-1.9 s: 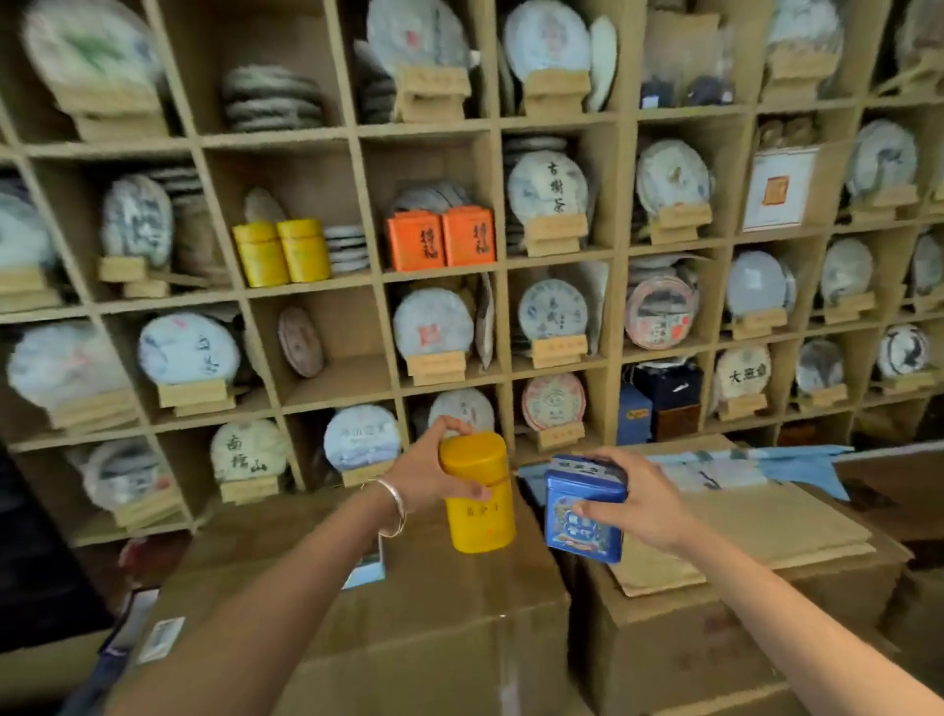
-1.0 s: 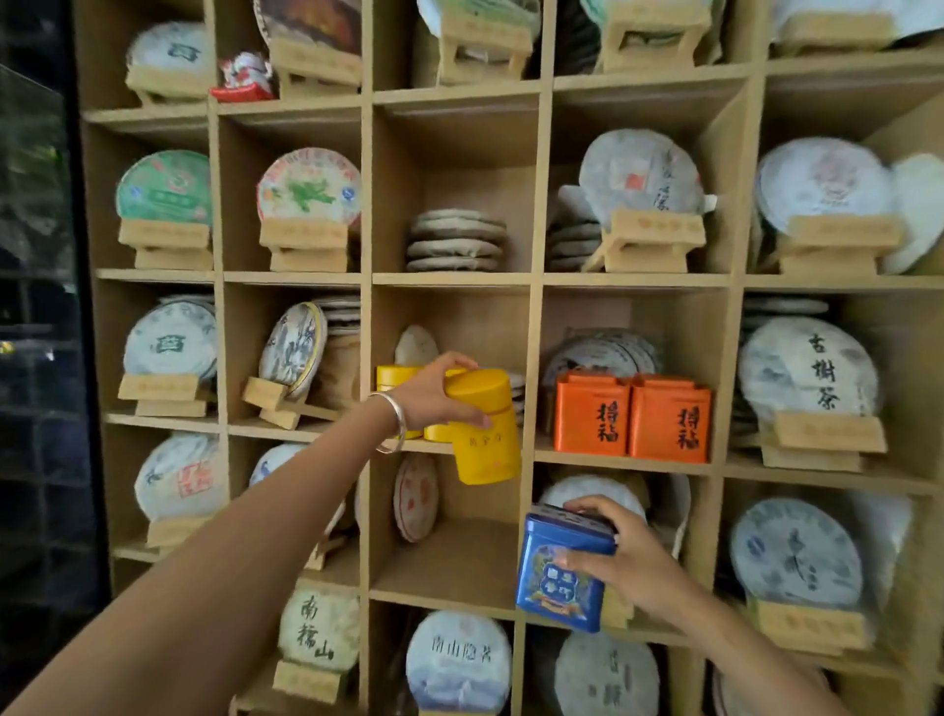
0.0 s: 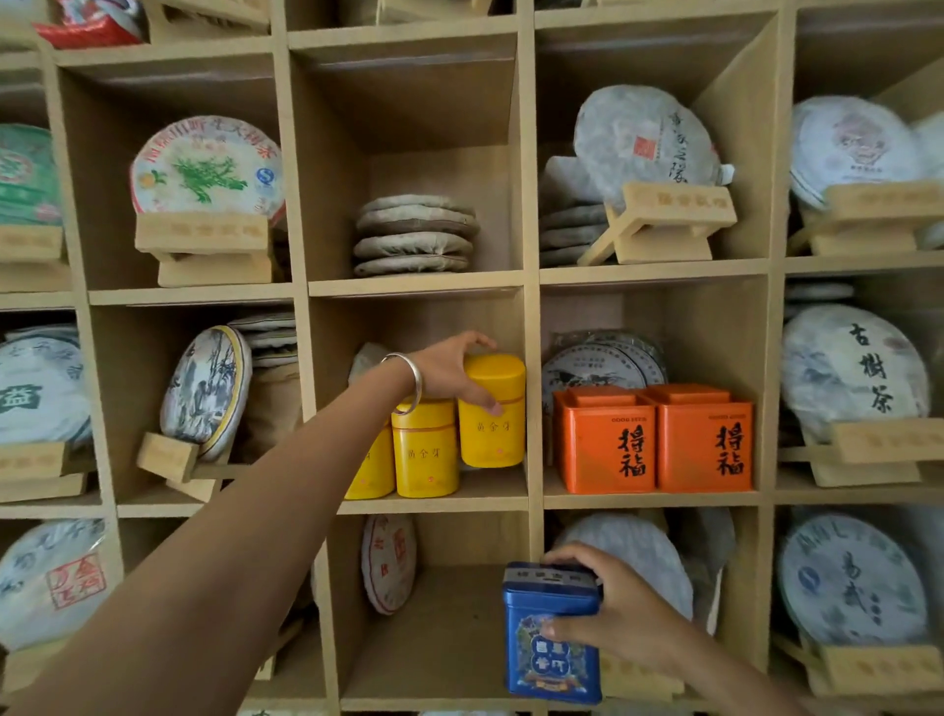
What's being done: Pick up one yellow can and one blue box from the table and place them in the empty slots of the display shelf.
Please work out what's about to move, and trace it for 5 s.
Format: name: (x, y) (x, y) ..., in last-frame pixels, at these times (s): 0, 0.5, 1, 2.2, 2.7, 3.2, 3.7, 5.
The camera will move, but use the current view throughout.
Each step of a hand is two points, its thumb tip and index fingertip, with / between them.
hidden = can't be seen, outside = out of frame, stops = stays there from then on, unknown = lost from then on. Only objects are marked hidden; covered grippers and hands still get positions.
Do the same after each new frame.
yellow tea can: (493, 410) (491, 443) stops
blue tea tin: (552, 633) (548, 644) (542, 653) (525, 650) (510, 661) (505, 651) (518, 641) (412, 350)
left hand: (502, 406)/(498, 345) (504, 435)/(497, 382) (502, 433)/(497, 383) (438, 453)/(437, 387) (433, 451)/(436, 390) (453, 448)/(446, 374) (482, 459)/(484, 386) (392, 385)/(387, 337)
right hand: (546, 632)/(542, 566) (537, 643)/(539, 578) (531, 653)/(533, 589) (512, 648)/(515, 582) (501, 661)/(498, 594) (496, 651)/(493, 583) (511, 641)/(510, 575) (413, 335)/(439, 296)

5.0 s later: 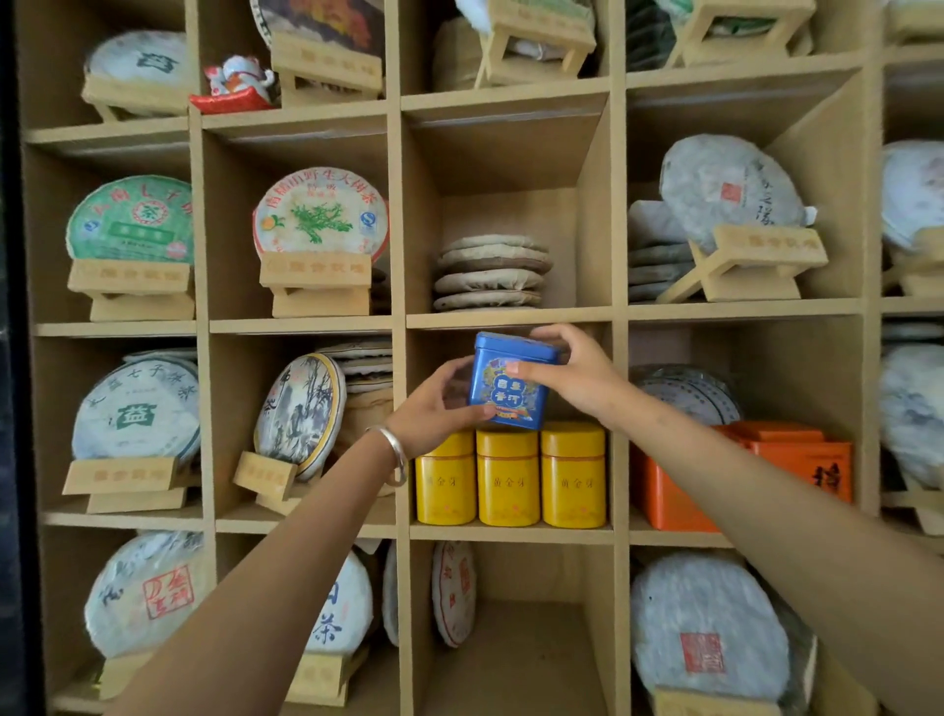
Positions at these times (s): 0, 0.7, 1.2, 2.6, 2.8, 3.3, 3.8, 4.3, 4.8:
left hand: (489, 413)/(481, 368) (491, 416)/(469, 380) (498, 423)/(474, 383) (485, 419)/(471, 382) (484, 418)/(471, 384) (474, 404)/(454, 365) (528, 591)/(536, 539) (555, 604)/(563, 539) (558, 598)/(563, 534)
right hand: (512, 366)/(531, 330) (520, 384)/(526, 375) (528, 389)/(535, 377) (528, 405)/(543, 378) (526, 408)/(539, 381) (536, 395)/(553, 372) (586, 561)/(585, 518) (593, 591)/(582, 536) (592, 589)/(584, 533)

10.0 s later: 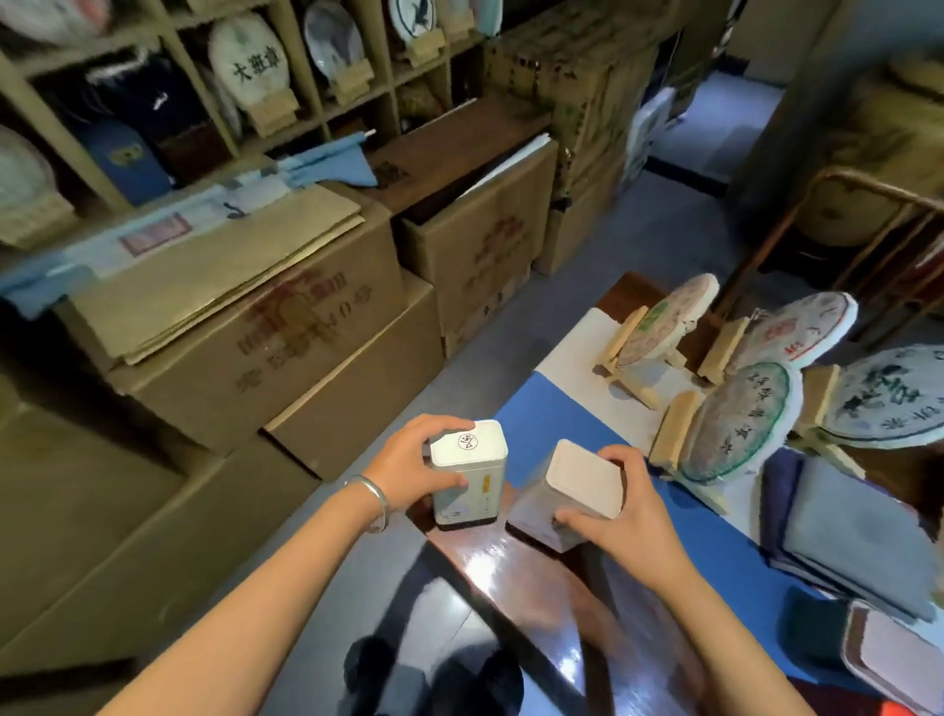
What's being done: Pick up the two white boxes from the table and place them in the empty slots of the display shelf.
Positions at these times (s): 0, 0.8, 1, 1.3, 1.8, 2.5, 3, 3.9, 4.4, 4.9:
greenish-white tea tin with gold label: (468, 474) outside hidden hidden hidden hidden hidden hidden hidden hidden
pinkish-white tea tin with calligraphy: (566, 496) outside hidden hidden hidden hidden hidden hidden hidden hidden
right hand: (561, 518)/(593, 464) outside unknown

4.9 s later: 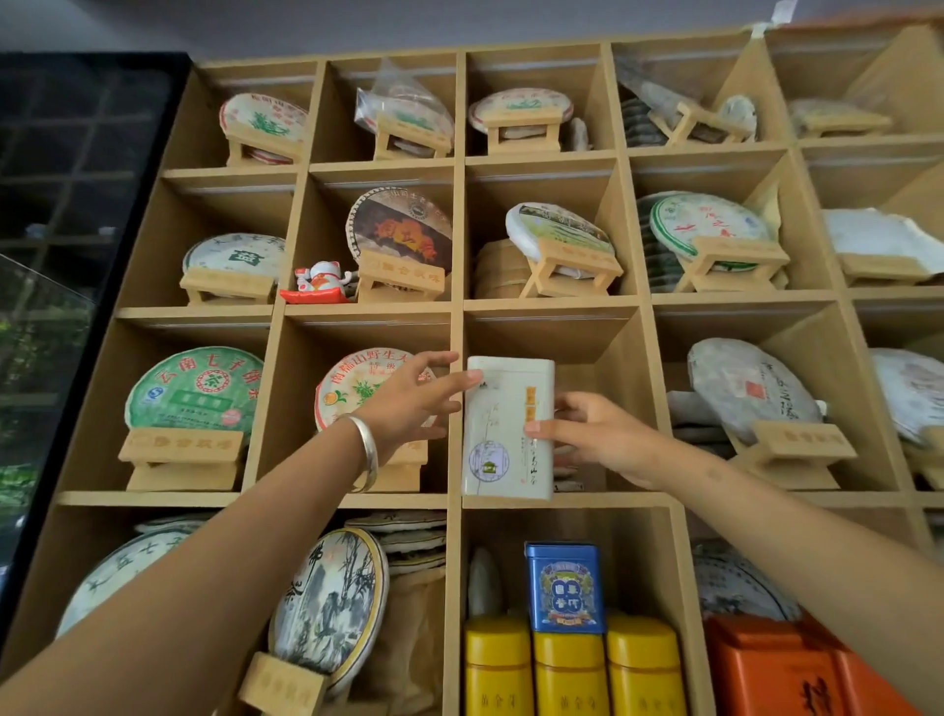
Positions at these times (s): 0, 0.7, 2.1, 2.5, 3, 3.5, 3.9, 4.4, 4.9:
greenish-white tea tin with gold label: (509, 428) (586, 422) (564, 441) stops
left hand: (480, 378)/(464, 354) (550, 446)/(554, 427) (522, 460)/(532, 458) (518, 464)/(527, 459) (530, 500)/(550, 481) (541, 503)/(544, 466) (534, 495)/(541, 452) (515, 511)/(526, 470) (519, 511)/(528, 469)
right hand: (526, 432)/(529, 409) (597, 424)/(598, 401) (580, 463)/(584, 451) (579, 463)/(585, 449) (595, 501)/(599, 446) (594, 500)/(596, 449) (584, 508)/(579, 453) (573, 520)/(565, 463) (574, 526)/(565, 467)

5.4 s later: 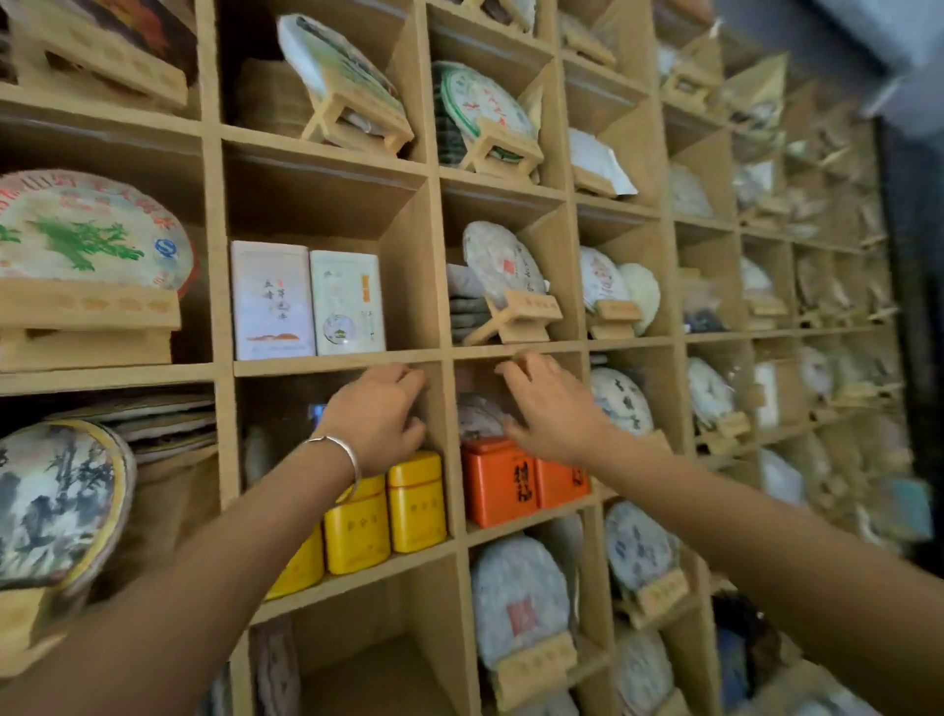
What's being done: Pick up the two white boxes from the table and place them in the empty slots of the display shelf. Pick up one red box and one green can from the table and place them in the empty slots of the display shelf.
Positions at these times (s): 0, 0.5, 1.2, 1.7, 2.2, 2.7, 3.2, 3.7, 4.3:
left hand: (425, 415)/(425, 381) outside unknown
right hand: (504, 416)/(501, 372) outside unknown

